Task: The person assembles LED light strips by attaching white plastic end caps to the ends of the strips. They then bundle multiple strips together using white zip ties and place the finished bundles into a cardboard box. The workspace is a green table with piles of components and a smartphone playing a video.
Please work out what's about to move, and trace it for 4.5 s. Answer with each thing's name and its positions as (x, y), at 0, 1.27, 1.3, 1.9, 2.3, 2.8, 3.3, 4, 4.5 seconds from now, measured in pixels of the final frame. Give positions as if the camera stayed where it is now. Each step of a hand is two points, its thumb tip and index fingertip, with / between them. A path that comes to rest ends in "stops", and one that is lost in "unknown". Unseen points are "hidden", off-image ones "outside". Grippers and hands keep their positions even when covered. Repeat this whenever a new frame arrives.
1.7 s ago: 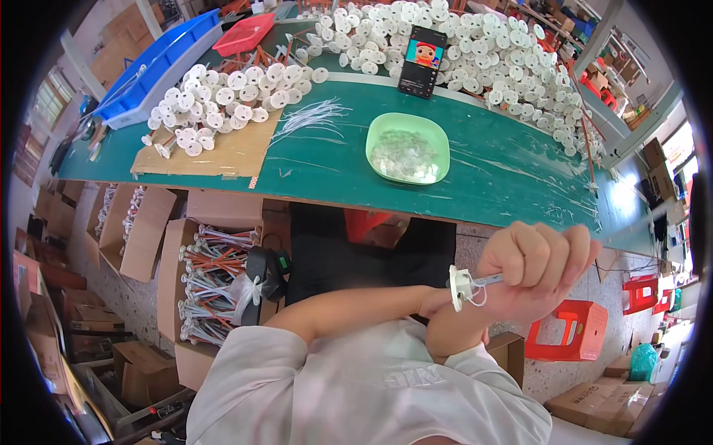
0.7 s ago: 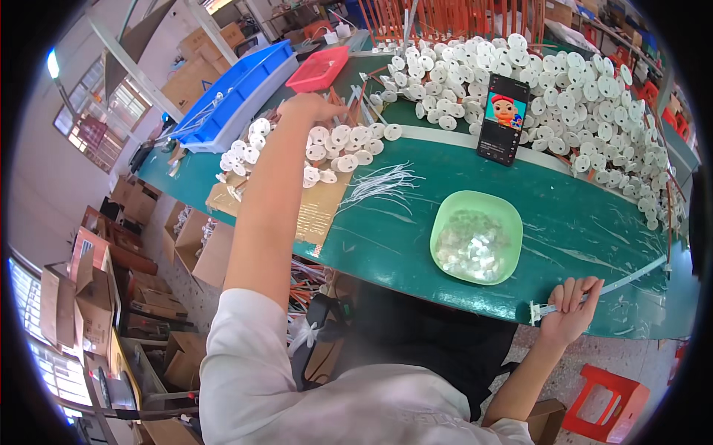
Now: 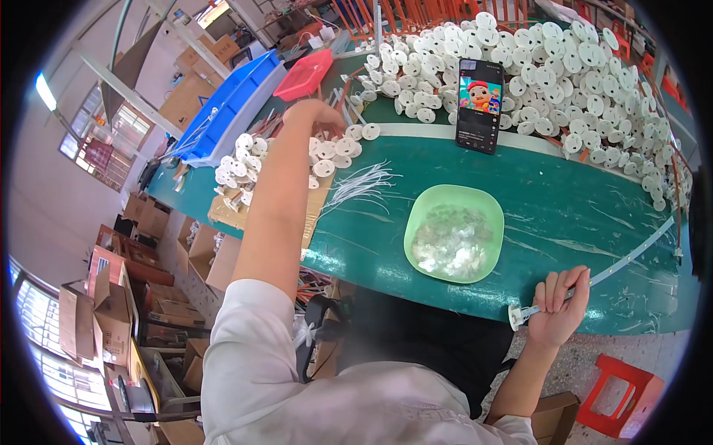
LED strip with white end cap: (590, 283) (589, 276) (590, 276) (591, 205) hidden hidden hidden hidden hidden
bundle of capped LED strips: (323, 128) (303, 105) (301, 105) (440, 85) (560, 155) (559, 174) (558, 172) (560, 163) (564, 161)
left hand: (341, 134)/(335, 138) (315, 103)/(314, 101) (313, 99)/(313, 99) (469, 100)/(469, 80) (583, 155)/(579, 139) (574, 168)/(579, 152) (571, 166)/(571, 152) (570, 169)/(570, 160) (566, 166)/(567, 151)
right hand: (590, 271)/(572, 285) (586, 264)/(569, 276) (587, 263)/(570, 275) (538, 186)/(559, 177) (558, 178)/(570, 153) (570, 176)/(571, 156) (583, 166)/(589, 150) (579, 168)/(577, 156) (592, 165)/(594, 143)

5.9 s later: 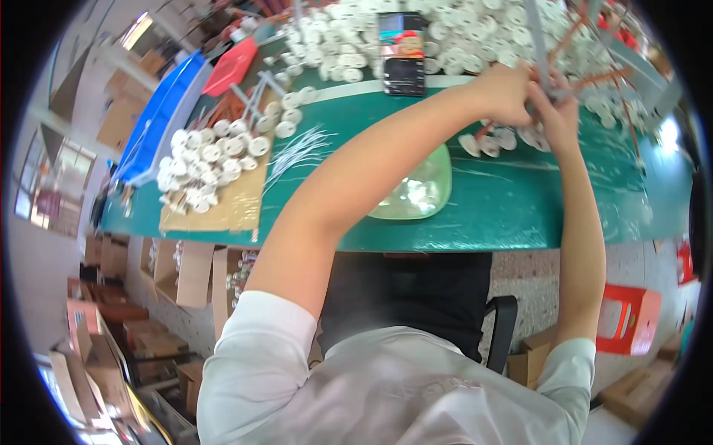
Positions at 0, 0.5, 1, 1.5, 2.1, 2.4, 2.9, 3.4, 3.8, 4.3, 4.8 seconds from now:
bundle of capped LED strips: (537, 98) (540, 90) (555, 95) (524, 71) (552, 83) (559, 86) (569, 68) (563, 87) (568, 90) (588, 110) (628, 281)
left hand: (532, 119)/(521, 88) (275, 66)/(263, 70) (285, 91)/(273, 97) (246, 98)/(238, 102) (523, 101)/(520, 82) (557, 137)/(542, 91) (592, 54)/(565, 25) (597, 30)/(583, 14) (605, 18)/(589, 8) unknown
right hand: (528, 82)/(532, 66) (532, 76)/(527, 78) (543, 82)/(546, 77) (501, 65)/(551, 13) (539, 60)/(595, 38) (552, 56)/(591, 32) unknown

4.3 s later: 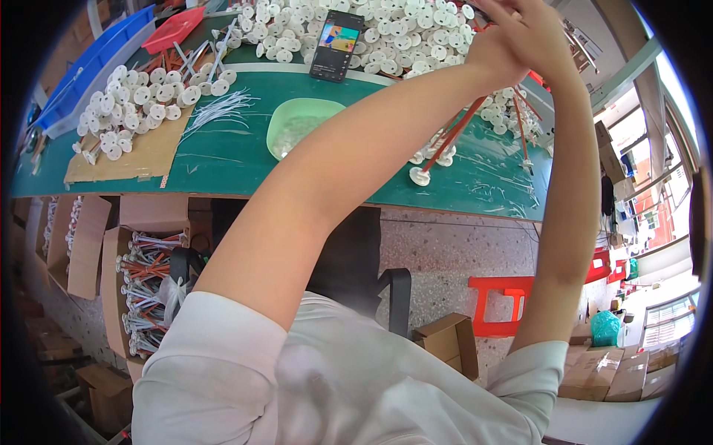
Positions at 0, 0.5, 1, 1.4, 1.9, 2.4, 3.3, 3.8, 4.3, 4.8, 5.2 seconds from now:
bundle of capped LED strips: (479, 100) (517, 204) (446, 283) (403, 272) (394, 272) (390, 268) (291, 191) (123, 207) (130, 198) (144, 191) (152, 189)
left hand: (535, 51)/(524, 45) (614, 259)/(598, 247) (424, 318)/(422, 209) (369, 318)/(371, 292) (381, 301)/(381, 300) (390, 288)/(386, 282) (263, 226)/(290, 248) (119, 213)/(144, 211) (131, 209)/(157, 209) (146, 205)/(171, 208) (152, 203)/(179, 208)
right hand: outside (504, 205)/(514, 157) (469, 276)/(450, 264) (390, 265)/(396, 258) (440, 229)/(417, 252) (426, 232)/(414, 247) (279, 133)/(274, 140) (239, 118)/(235, 114) (232, 110)/(224, 107) (210, 116)/(202, 114) (204, 133)/(198, 131)

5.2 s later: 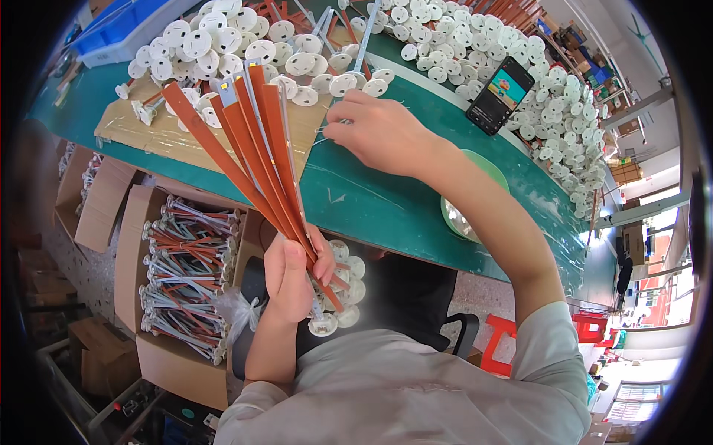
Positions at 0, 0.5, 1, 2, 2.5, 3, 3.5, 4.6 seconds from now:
bundle of capped LED strips: (281, 211) (284, 213) (397, 261) (475, 322) (445, 308) (446, 302) (442, 295) (429, 280)
white zip tie: (332, 128) (355, 103) (483, 272) (467, 336) (433, 331) (445, 325) (451, 321) (423, 296)
left hand: (286, 240)/(319, 247) (287, 241)/(320, 248) (396, 303)/(414, 283) (457, 340)/(462, 329) (421, 344)/(439, 312) (440, 323)/(444, 323) (439, 307)/(438, 321) (436, 298)/(431, 282)
right hand: (348, 139)/(340, 133) (370, 110)/(361, 105) (480, 280)/(482, 271) (452, 356)/(458, 347) (432, 353)/(436, 343) (453, 323)/(457, 325) (440, 338)/(451, 335) (431, 308)/(440, 292)

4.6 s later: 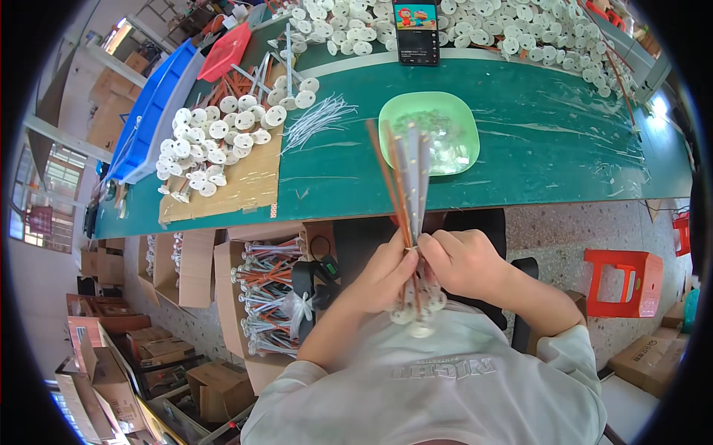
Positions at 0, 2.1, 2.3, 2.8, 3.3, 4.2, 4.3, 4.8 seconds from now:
bundle of capped LED strips: (412, 231) (452, 268) (454, 267) (455, 269) (455, 264) (461, 267) (464, 278) (306, 223)
white zip tie: (410, 249) (436, 283) (439, 284) (441, 283) (445, 279) (450, 281) (453, 290) (324, 259)
left hand: (416, 247)/(427, 233) (437, 290)/(438, 267) (439, 290)/(440, 269) (443, 291)/(444, 272) (446, 287)/(445, 263) (448, 286)/(449, 260) (454, 295)/(456, 268) (322, 269)/(353, 245)
right hand: (429, 259)/(424, 240) (456, 284)/(447, 285) (460, 287)/(453, 279) (459, 284)/(457, 278) (456, 279)/(451, 275) (455, 285)/(456, 276) (462, 292)/(453, 291) (345, 247)/(359, 231)

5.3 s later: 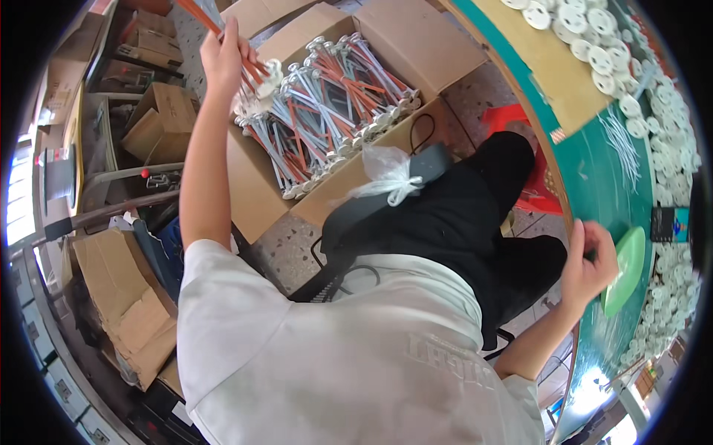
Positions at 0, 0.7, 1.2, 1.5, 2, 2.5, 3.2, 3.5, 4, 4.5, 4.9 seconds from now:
bundle of capped LED strips: (228, 44) (386, 62) (385, 82) (385, 82) (382, 77) hidden hidden hidden hidden hidden hidden
small bunch of capped LED strips: hidden hidden hidden hidden hidden (609, 53) (609, 53) (600, 42) (606, 36) (609, 45) (610, 31)
left hand: (234, 18)/(236, 34) (392, 47)/(393, 54) (395, 75)/(395, 80) (400, 84)/(387, 82) (401, 93)/(384, 81) (363, 16)/(364, 19) (613, 35)/(602, 13) (597, 35)/(586, 13) (603, 31)/(588, 2) (595, 38)/(590, 14) (596, 21)/(588, 4)
right hand: (582, 220)/(584, 227) (565, 234)/(582, 247) (569, 242)/(585, 245) (571, 234)/(582, 242) (561, 245)/(576, 251) (565, 225)/(572, 232) (521, 288)/(521, 289) (519, 279)/(531, 277) (511, 274)/(524, 272) stops

